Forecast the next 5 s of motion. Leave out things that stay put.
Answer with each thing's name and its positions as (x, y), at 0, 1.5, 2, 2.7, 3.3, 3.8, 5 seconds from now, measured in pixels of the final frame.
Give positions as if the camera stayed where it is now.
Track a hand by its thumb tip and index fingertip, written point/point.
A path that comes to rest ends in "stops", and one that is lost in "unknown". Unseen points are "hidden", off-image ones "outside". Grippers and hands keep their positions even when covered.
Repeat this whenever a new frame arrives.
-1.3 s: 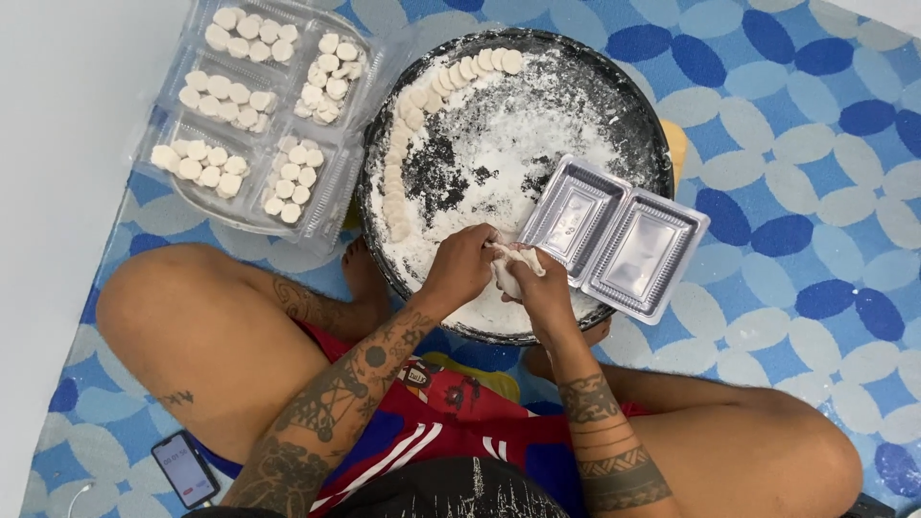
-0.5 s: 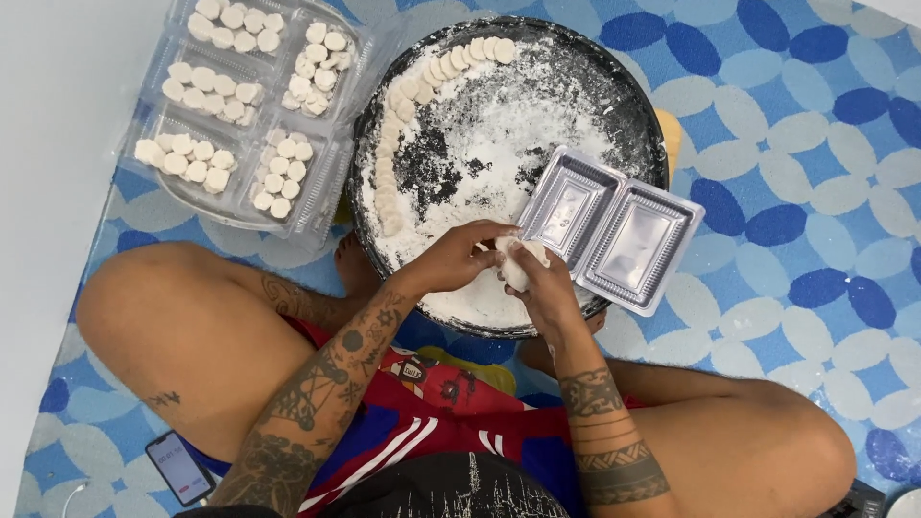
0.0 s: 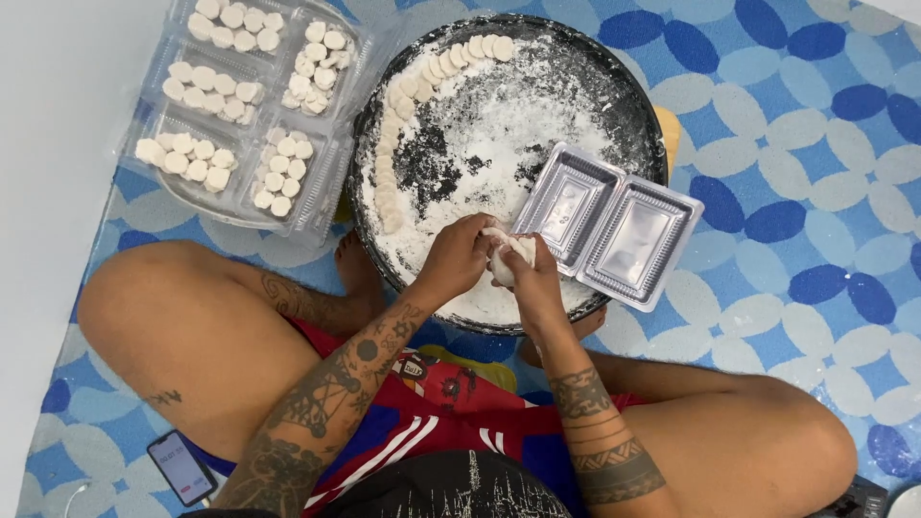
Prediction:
large white dough lump: (511, 259) (498, 278) stops
left hand: (492, 237)/(499, 230) (498, 242)/(499, 217) (505, 242)/(507, 221) (519, 251)/(515, 231) (505, 249)/(506, 251) (513, 256)/(507, 227) (505, 245)/(506, 240)
right hand: (506, 246)/(511, 244) (514, 244)/(517, 243) (515, 244)/(526, 232) (519, 244)/(528, 240) (532, 238)/(520, 240) (522, 247)/(503, 254) (513, 239)/(520, 231)

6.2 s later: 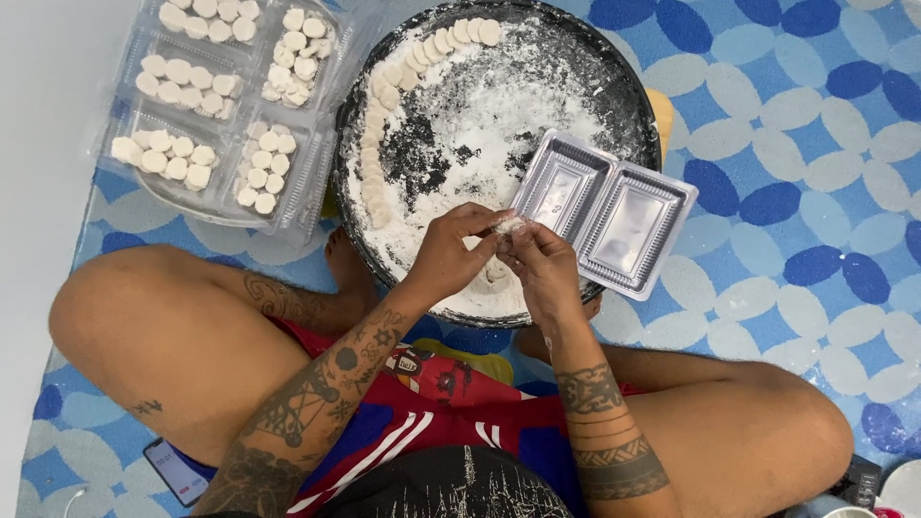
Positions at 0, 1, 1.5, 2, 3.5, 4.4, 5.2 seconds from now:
left hand: (500, 239)/(509, 214) (500, 237)/(502, 229) (498, 223)/(503, 224) (498, 230)/(500, 228) (495, 233)/(499, 231) (496, 238)/(502, 226) (510, 246)/(513, 227)
right hand: (522, 230)/(512, 229) (517, 226)/(512, 227) (513, 227)/(529, 202) (514, 232)/(510, 229) (510, 230)/(508, 231) (517, 229)/(508, 251) (526, 230)/(510, 247)

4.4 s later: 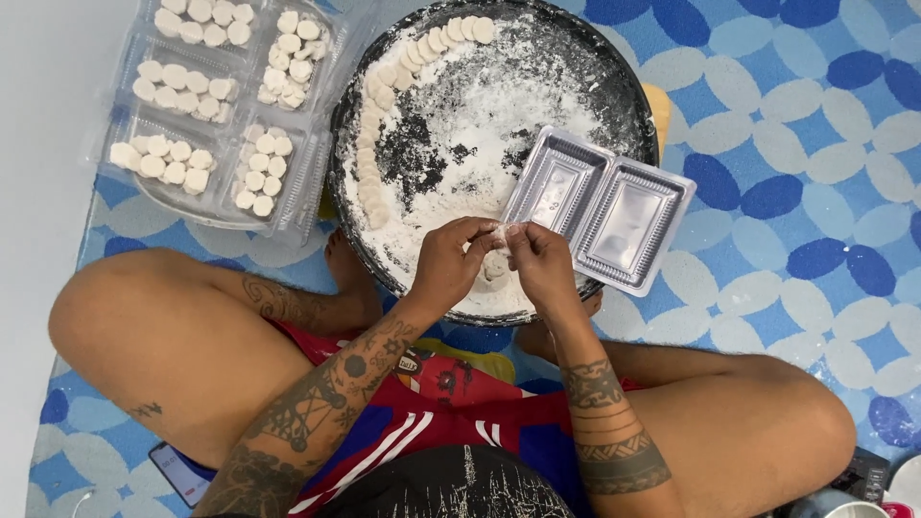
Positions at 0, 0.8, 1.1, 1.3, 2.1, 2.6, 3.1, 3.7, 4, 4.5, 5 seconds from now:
large white dough lump: (494, 268) (494, 268) (494, 268) (494, 268) (494, 268) (494, 268) (494, 268) (482, 262) (486, 257) (482, 253) (481, 244)
small white dough disc: (502, 232) (506, 234) (494, 230) (489, 225) (421, 207) hidden hidden (388, 203) stops
left hand: (493, 235)/(499, 223) (507, 243)/(510, 223) (495, 234)/(498, 222) (490, 225)/(490, 220) (420, 217)/(419, 204) (388, 206)/(383, 195) (390, 203)/(383, 201) (467, 265)/(476, 244) (478, 261)/(478, 242) (476, 255)/(474, 242) (470, 241)/(478, 221)
right hand: (514, 226)/(505, 248) (523, 226)/(507, 244) (514, 222)/(501, 242) (488, 234)/(499, 218) (446, 213)/(446, 199) (439, 226)/(441, 216) (466, 247)/(471, 237) (477, 280)/(485, 260) (487, 270)/(488, 256) (469, 257)/(483, 251) (481, 256)/(484, 252)

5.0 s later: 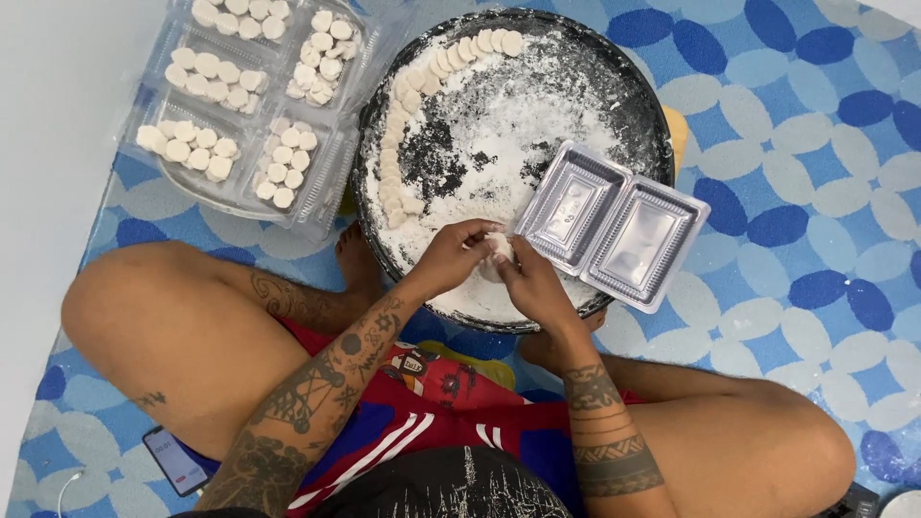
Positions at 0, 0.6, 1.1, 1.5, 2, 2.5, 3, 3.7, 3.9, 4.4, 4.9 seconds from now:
large white dough lump: (498, 250) (501, 264) (491, 258) (488, 292) stops
small white dough disc: hidden hidden hidden (462, 205) (495, 234) (510, 228) (505, 236) (503, 230) (503, 234) (510, 237) (517, 237)
left hand: (488, 246)/(497, 228) (491, 256)/(491, 253) (489, 238)/(489, 258) (464, 210)/(471, 204) (493, 228)/(493, 233) (498, 243)/(506, 205) (496, 240)/(501, 236) (500, 241)/(498, 225) (496, 239)/(495, 230) (509, 241)/(502, 218) (519, 251)/(513, 230)
right hand: (501, 261)/(501, 258) (510, 259)/(508, 269) (501, 255)/(496, 254) (488, 286)/(495, 272) (497, 261)/(505, 232) (516, 239)/(527, 220) (511, 243)/(513, 231) (509, 240)/(505, 242) (506, 239)/(504, 242) (523, 236)/(515, 242) (521, 236)/(523, 230)

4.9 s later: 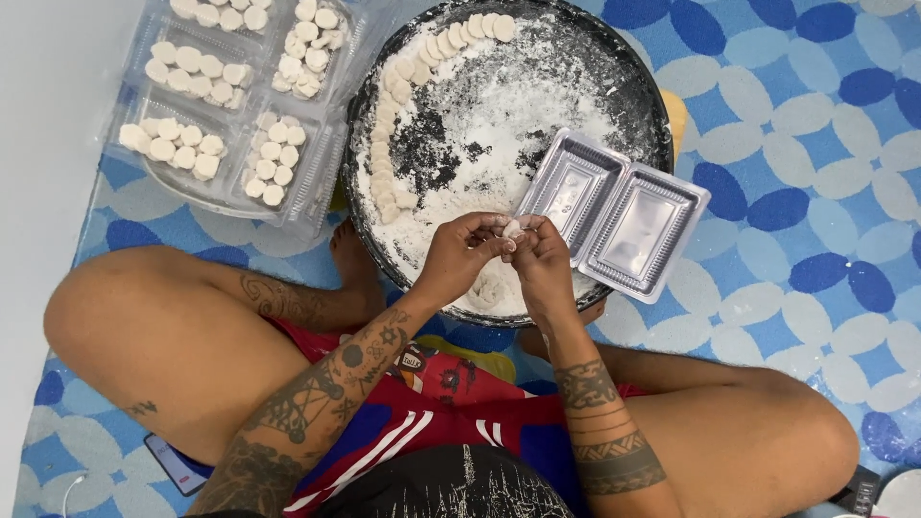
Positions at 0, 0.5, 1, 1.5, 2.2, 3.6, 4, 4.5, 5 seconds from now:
small white dough disc: (512, 230) (510, 235) (504, 226) (493, 221) (506, 233) (504, 228) stops
left hand: (514, 245)/(508, 223) (505, 243)/(507, 237) (495, 231)/(496, 223) (487, 223)/(491, 221) (496, 235)/(498, 230) (495, 233)/(497, 226) (492, 229)/(490, 225) (482, 216)/(498, 229) (490, 229)/(495, 224)
right hand: (516, 229)/(518, 223) (518, 227)/(509, 236) (501, 228)/(510, 220) (495, 233)/(498, 226) (513, 232)/(504, 242) (511, 227)/(512, 232) (501, 233)/(501, 235) (516, 228)/(516, 232) (503, 232)/(506, 230)

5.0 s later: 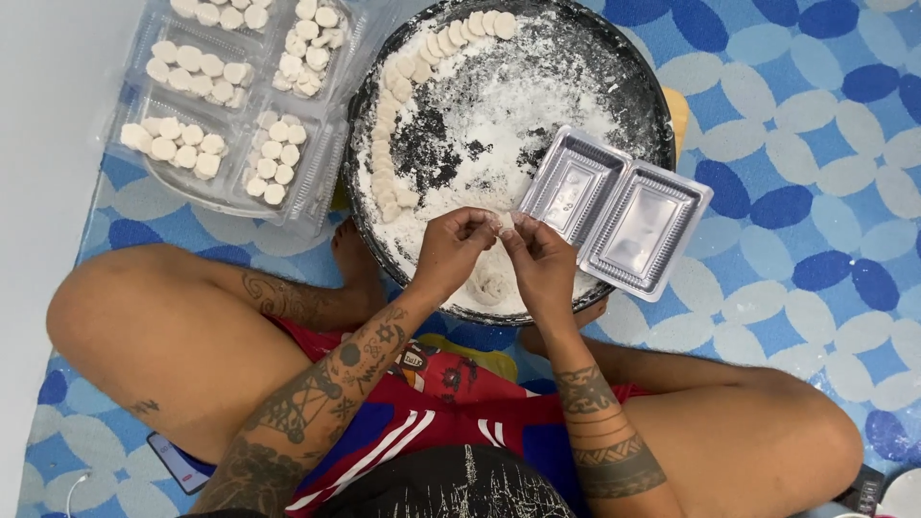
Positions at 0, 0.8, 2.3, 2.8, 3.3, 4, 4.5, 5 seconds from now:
large white dough lump: (491, 285) (491, 285) (486, 284) (488, 259) (498, 245) (490, 251) hidden hidden
small white dough disc: (502, 223) (505, 230) hidden (405, 185) stops
small white dough piece: hidden hidden hidden hidden hidden hidden (467, 219) (504, 231)
left hand: (493, 228)/(497, 223) (492, 230)/(496, 224) (399, 184)/(395, 181) (474, 240)/(472, 213) (492, 234)/(494, 219) (483, 237)/(490, 227) (468, 231)/(469, 214) (493, 238)/(499, 220)
right hand: (505, 232)/(508, 229) (518, 234)/(511, 237) (477, 308)/(482, 286) (497, 260)/(493, 249) (499, 247)/(499, 231) (491, 254)/(492, 262) (497, 281)/(508, 255) (503, 244)/(511, 227)

